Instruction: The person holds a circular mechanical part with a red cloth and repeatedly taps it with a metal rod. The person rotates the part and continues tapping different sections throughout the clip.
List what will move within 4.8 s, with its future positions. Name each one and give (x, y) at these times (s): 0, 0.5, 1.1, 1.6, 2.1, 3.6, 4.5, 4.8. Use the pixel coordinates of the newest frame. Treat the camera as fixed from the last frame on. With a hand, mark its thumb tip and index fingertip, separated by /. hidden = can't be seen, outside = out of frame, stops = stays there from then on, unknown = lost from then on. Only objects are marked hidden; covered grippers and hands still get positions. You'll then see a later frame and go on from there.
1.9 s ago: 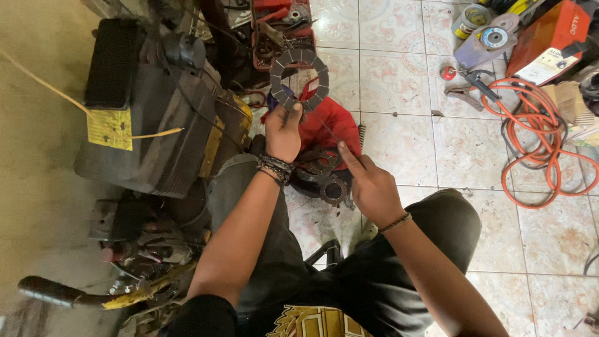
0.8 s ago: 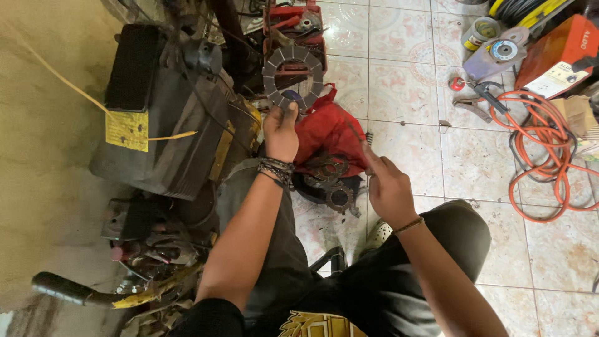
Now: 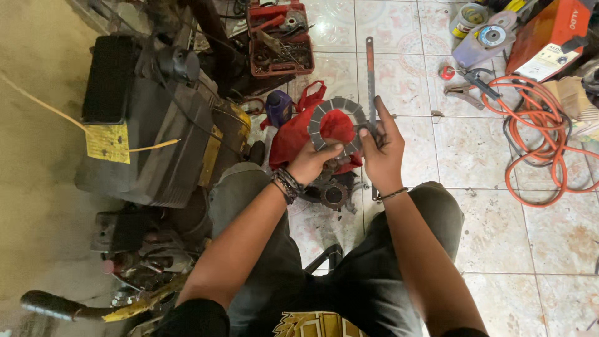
grey grooved clutch plate ring: (337, 126) (288, 96) (281, 95) (295, 101) (256, 91) (298, 99) (305, 103) (317, 116)
thin metal hacksaw blade: (373, 118) (338, 131) (332, 135) (332, 128) (348, 143) (345, 136) (348, 139) (372, 135)
left hand: (344, 143)/(345, 144) (297, 119)/(302, 123) (295, 112)/(297, 113) (309, 119)/(310, 121) (266, 119)/(269, 122) (306, 121)/(307, 121) (313, 128)/(313, 125) (319, 135)/(319, 132)
right hand: (367, 131)/(383, 103) (350, 160)/(337, 130) (352, 164)/(334, 137) (349, 159)/(332, 129) (366, 171)/(349, 145) (363, 162)/(347, 138) (357, 161)/(346, 137) (371, 153)/(377, 125)

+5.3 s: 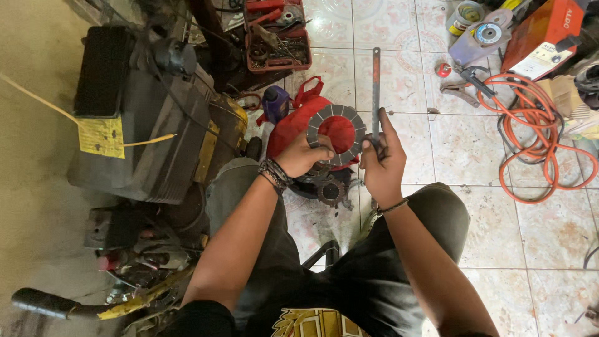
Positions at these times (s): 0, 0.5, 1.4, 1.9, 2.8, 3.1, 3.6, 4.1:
grey grooved clutch plate ring: (336, 134) (343, 137) (296, 101) (291, 101) stops
thin metal hacksaw blade: (376, 126) (383, 126) (346, 128) (336, 129) stops
left hand: (333, 154)/(335, 151) (343, 153)/(351, 150) (315, 117)/(313, 106) (308, 116)/(307, 107) (304, 111)/(304, 102) (296, 119)/(296, 112) (307, 114)/(306, 106) (304, 116)/(305, 110)
right hand: (369, 144)/(385, 116) (375, 140)/(394, 111) (353, 153)/(349, 124) (348, 160)/(336, 130) stops

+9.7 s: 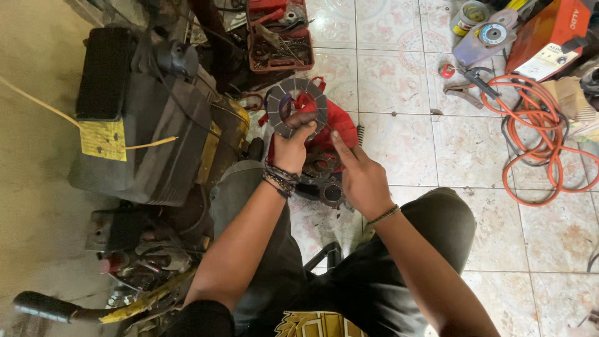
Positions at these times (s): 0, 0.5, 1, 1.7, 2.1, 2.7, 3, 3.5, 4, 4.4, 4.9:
thin metal hacksaw blade: (333, 132) (335, 132) (334, 131) (352, 133) (342, 135) (338, 136) (336, 136) (336, 138) (335, 132) stops
left hand: (316, 120)/(312, 118) (310, 123)/(304, 117) (315, 120)/(313, 115) (318, 123)/(314, 113) (313, 121)/(309, 110) (310, 117)/(302, 109) (305, 124)/(296, 115) (306, 119)/(298, 113) (319, 122)/(311, 112) (315, 119)/(308, 111) (311, 122)/(288, 126)
right hand: (350, 165)/(333, 135) (352, 166)/(335, 134) (351, 164)/(334, 133) (364, 160)/(351, 133) (359, 164)/(342, 138) (356, 165)/(338, 138) (354, 166)/(337, 137) (353, 167)/(335, 140) (351, 162)/(333, 134) (353, 166)/(335, 135) (349, 163)/(332, 133)

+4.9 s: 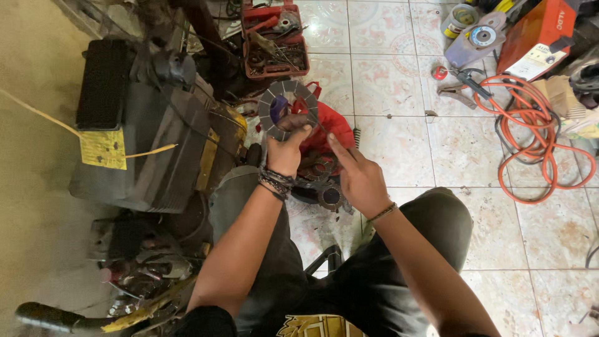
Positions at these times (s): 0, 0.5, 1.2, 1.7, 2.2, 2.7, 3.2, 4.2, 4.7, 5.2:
grey grooved clutch plate ring: (288, 110) (286, 111) (266, 103) (287, 109) (277, 104) (270, 102) (276, 107) (278, 107) (289, 111) (267, 102)
thin metal hacksaw blade: (329, 135) (334, 140) (350, 146) (341, 141) (341, 143) (340, 147) (337, 144) (337, 143) (331, 136) (345, 143)
left hand: (309, 127)/(286, 132) (311, 123)/(300, 116) (287, 120)/(282, 118) (295, 129)/(296, 123) (287, 129)/(285, 123) (292, 118)/(289, 113) (298, 122)/(294, 117) (301, 119)/(298, 114) (313, 123)/(308, 119) (286, 120)/(280, 116)
right hand: (347, 166)/(329, 137) (354, 171)/(334, 141) (366, 173)/(350, 149) (363, 161)/(343, 143) (360, 170)/(342, 145) (360, 173)/(340, 148) (358, 174)/(337, 146) (357, 174)/(337, 146) (350, 165)/(329, 137) (361, 168)/(344, 144)

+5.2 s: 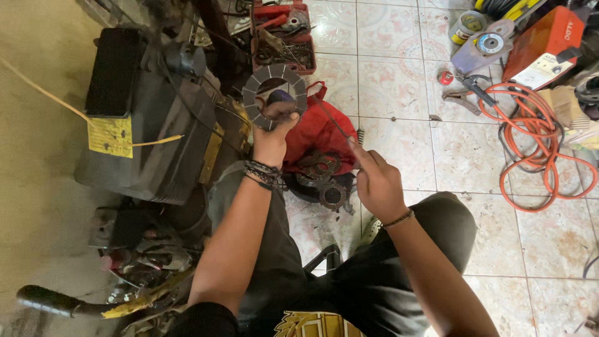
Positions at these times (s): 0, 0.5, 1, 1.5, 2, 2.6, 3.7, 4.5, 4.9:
grey grooved clutch plate ring: (274, 97) (292, 104) (283, 100) (293, 106) (286, 105) (271, 99) (273, 99) (270, 97) (288, 104)
thin metal hacksaw blade: (350, 140) (357, 136) (344, 141) (339, 138) (341, 142) (349, 143) (343, 145) (337, 141) (335, 134)
left hand: (292, 115)/(286, 112) (310, 117)/(308, 111) (303, 117)/(301, 112) (315, 118)/(303, 113) (309, 120)/(305, 113) (290, 114)/(285, 111) (295, 112)/(290, 109) (304, 114)/(299, 107) (308, 114)/(298, 106)
right hand: (365, 167)/(348, 142) (369, 161)/(357, 136) (361, 168)/(343, 142) (356, 169)/(339, 139) (359, 172)/(340, 142) (366, 171)/(349, 145) (363, 174)/(342, 147) (356, 172)/(336, 143) (353, 165)/(334, 136)

